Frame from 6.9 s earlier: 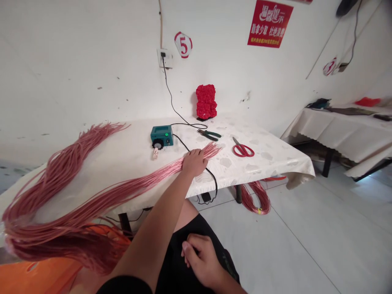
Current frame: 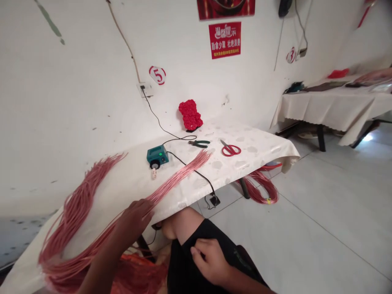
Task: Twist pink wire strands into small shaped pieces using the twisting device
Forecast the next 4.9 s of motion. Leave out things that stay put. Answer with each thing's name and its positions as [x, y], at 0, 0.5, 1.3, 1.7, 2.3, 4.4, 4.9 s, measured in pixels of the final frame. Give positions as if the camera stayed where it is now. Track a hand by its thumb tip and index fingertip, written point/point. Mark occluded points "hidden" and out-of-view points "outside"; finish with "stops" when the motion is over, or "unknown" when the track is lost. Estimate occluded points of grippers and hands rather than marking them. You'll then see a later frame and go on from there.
long bundle of pink wire strands: [136, 215] [135, 213] [129, 217] [131, 215] [149, 206] stops
single pink wire strand: hidden hidden hidden hidden [120, 190] [208, 226] [197, 225]
left hand: [153, 209]/[156, 206] [157, 209]/[160, 206] [162, 196]/[160, 197] [162, 193]/[159, 200] [138, 194]/[145, 199] [211, 230]/[214, 227] [198, 227]/[196, 226]

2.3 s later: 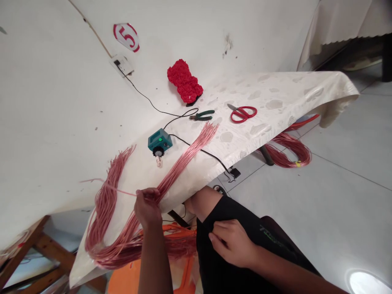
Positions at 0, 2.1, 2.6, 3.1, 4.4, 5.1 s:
single pink wire strand: [118, 190] [221, 217] [209, 213] [215, 230] [218, 230] [221, 234]
left hand: [140, 190]/[151, 193] [225, 221]/[229, 217] [210, 218]/[208, 217] [218, 232]/[217, 234] [217, 232]/[217, 238] [220, 236]/[224, 244]

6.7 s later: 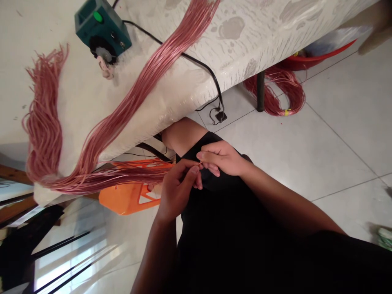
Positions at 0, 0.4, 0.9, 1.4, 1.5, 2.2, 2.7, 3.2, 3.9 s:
left hand: [198, 167]/[202, 170] [195, 163]/[196, 164] [196, 163]/[195, 163] [197, 165]/[198, 164] [197, 166]/[198, 165] [194, 169]/[198, 170] [195, 171]/[198, 172] [196, 170]/[199, 170] [196, 170]/[198, 168]
right hand: [197, 154]/[209, 168] [200, 156]/[199, 156] [199, 162]/[204, 173] [201, 160]/[212, 171] [201, 160]/[211, 171] stops

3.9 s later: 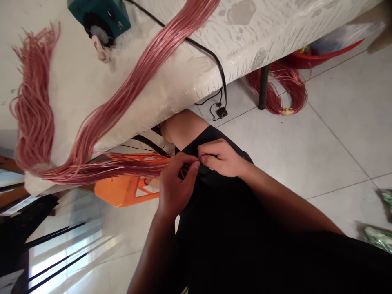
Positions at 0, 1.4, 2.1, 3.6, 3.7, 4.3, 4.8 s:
left hand: [196, 164]/[198, 163] [189, 161]/[186, 168] [191, 164]/[192, 167] [195, 161]/[195, 163] [196, 162]/[196, 165] [195, 166]/[193, 170] [196, 165]/[193, 170]
right hand: [202, 157]/[208, 167] [197, 160]/[201, 168] [198, 161]/[203, 169] [196, 154]/[203, 162] [196, 155]/[205, 163] [198, 145]/[204, 160] [195, 152]/[199, 160]

